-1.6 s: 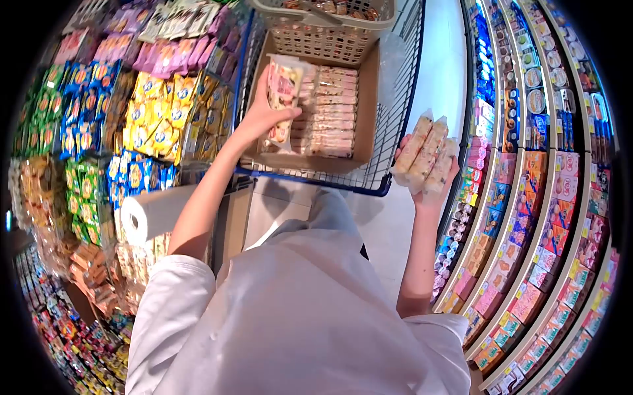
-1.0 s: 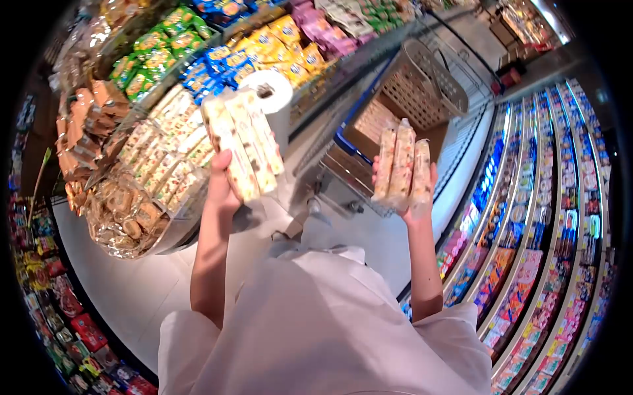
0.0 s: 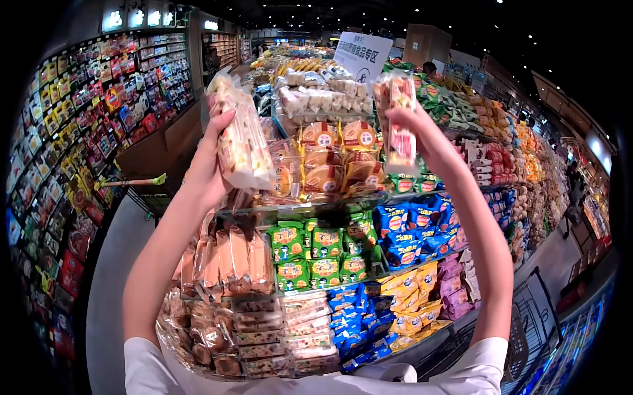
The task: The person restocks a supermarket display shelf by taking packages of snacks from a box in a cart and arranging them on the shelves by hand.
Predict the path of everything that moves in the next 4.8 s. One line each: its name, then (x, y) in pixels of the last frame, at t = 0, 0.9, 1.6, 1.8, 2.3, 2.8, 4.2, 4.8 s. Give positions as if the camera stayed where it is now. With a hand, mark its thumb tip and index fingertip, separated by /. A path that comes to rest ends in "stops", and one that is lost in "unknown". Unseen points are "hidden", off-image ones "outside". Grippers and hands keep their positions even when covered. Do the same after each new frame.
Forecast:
bunch of clear-wrapped cream snack bars: (241, 133) (235, 124) (244, 127) (247, 124) (251, 119) (247, 120) (287, 59) (290, 61)
bunch of clear-wrapped cream snack bars: (398, 120) (324, 92) (343, 92) (342, 93) (342, 93) (342, 93) hidden hidden
left hand: (229, 113)/(251, 117) (226, 112)/(247, 117) (235, 114)/(252, 119) (237, 108)/(255, 114) (240, 101)/(256, 108) (238, 101)/(256, 107) (288, 44)/(299, 51) (291, 77)/(282, 38)
right hand: (390, 115)/(390, 102) (302, 84)/(313, 81) (348, 95)/(340, 84) (344, 89)/(343, 80) (356, 79)/(353, 75) (302, 72)/(312, 76) (324, 87)/(323, 83) (325, 89)/(323, 83)

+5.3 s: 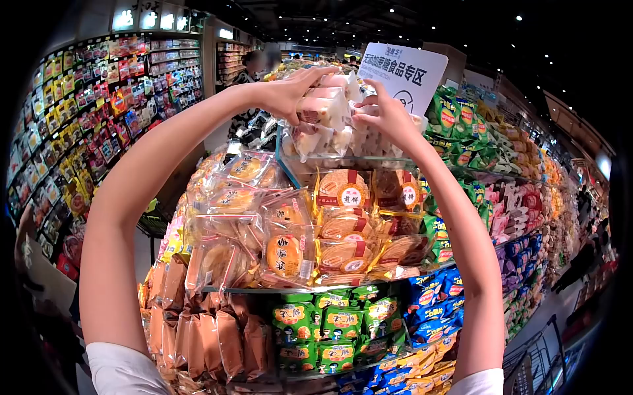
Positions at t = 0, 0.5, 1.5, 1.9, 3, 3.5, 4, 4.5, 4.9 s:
bunch of clear-wrapped cream snack bars: (324, 103) (327, 110) (310, 112) (299, 109) (308, 114) (310, 113) (298, 112) stops
left hand: (305, 131)/(338, 69) (295, 118)/(344, 88) (302, 114)/(302, 93) (306, 117)/(287, 106) (294, 85)/(304, 98) (307, 89)/(308, 93) (289, 100)/(289, 99) (294, 114)/(296, 107) (302, 154)/(293, 118)
right hand: (355, 116)/(363, 87) (353, 120)/(369, 117) (316, 124)/(313, 94) (311, 115)/(321, 105) (327, 92)/(333, 90) (315, 122)/(319, 107) (307, 130)/(296, 110) (311, 121)/(297, 107) (311, 126)/(300, 112)

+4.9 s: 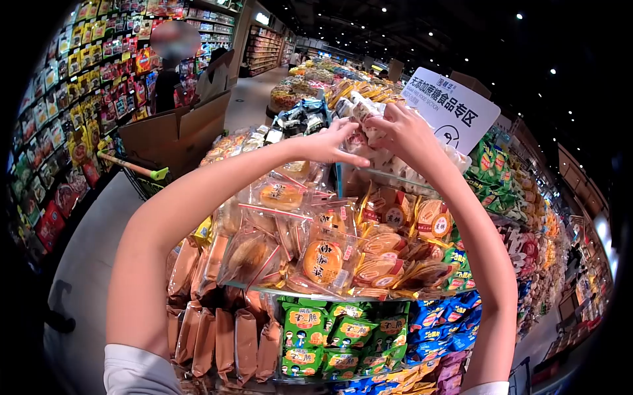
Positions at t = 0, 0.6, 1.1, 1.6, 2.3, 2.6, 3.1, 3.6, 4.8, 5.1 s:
left hand: (362, 165)/(353, 125) (370, 172)/(365, 144) (369, 158)/(366, 138) (372, 170)/(363, 145) (362, 105)/(357, 105) (379, 110)/(369, 107) (374, 109)/(364, 105) (374, 111)/(366, 101) (378, 170)/(362, 125) (362, 141)/(354, 124)
right hand: (380, 141)/(373, 124) (378, 122)/(379, 108) (379, 122)/(385, 108) (384, 125)/(386, 110) (378, 134)/(376, 127) (378, 150)/(371, 130) (375, 141)/(369, 122) (377, 135)/(374, 112) (384, 132)/(379, 112) (386, 129)/(383, 110)

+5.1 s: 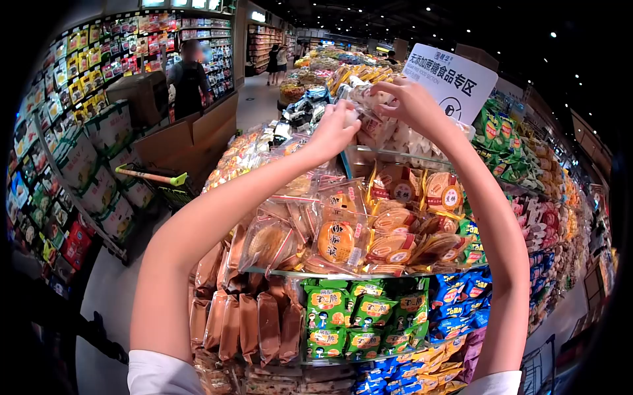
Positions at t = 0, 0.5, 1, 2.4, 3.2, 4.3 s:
left hand: (360, 123)/(351, 108) (349, 122)/(338, 109) (357, 126)/(344, 105) (345, 96)/(335, 92) (369, 112)/(364, 104) unknown
right hand: (380, 108)/(375, 91) (367, 133)/(362, 120) (366, 137)/(369, 119) (395, 94)/(398, 86) (387, 103)/(397, 98) unknown

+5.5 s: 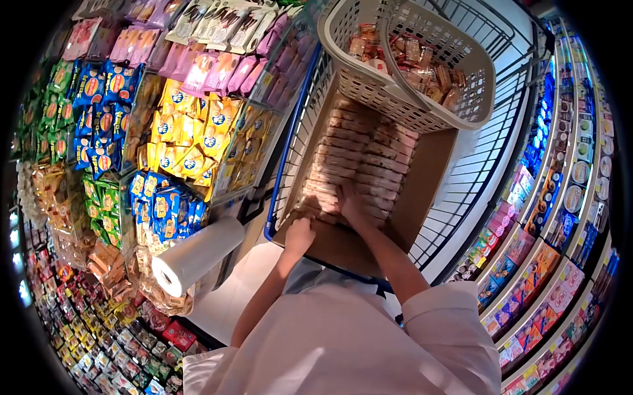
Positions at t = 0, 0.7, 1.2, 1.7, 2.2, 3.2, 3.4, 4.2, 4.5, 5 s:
pair of clear-wrapped cream snack bars: hidden hidden hidden (323, 198) (333, 196) (82, 301) (71, 303) hidden hidden hidden
single clear-wrapped cream snack bar: hidden hidden hidden hidden (346, 187) (85, 266) (71, 263) hidden hidden hidden
left hand: (309, 225)/(311, 219) (313, 218)/(315, 214) (309, 207)/(316, 208) (305, 205)/(309, 205) (325, 195)/(322, 201) (81, 305)/(77, 293) (68, 306)/(67, 296) unknown
right hand: (336, 203)/(337, 187) (328, 199)/(335, 183) (325, 201)/(335, 193) (322, 204)/(329, 198) (345, 203)/(338, 198) (88, 295)/(84, 277) (71, 282)/(72, 273) unknown

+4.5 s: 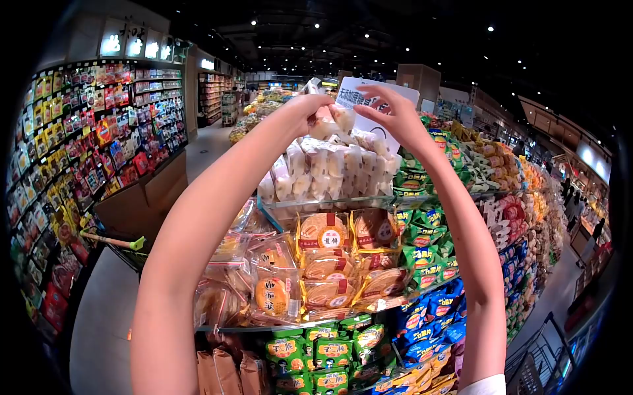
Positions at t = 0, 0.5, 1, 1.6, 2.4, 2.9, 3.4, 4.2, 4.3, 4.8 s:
pair of clear-wrapped cream snack bars: (329, 115) (346, 107) (344, 129) (365, 137) hidden hidden hidden hidden hidden hidden
left hand: (332, 97)/(332, 104) (341, 85)/(344, 95) (338, 116)/(337, 118) (362, 112)/(360, 117) unknown
right hand: (361, 104)/(370, 91) (367, 118)/(369, 105) (365, 133)/(362, 124) (364, 142)/(367, 125) outside outside outside stops

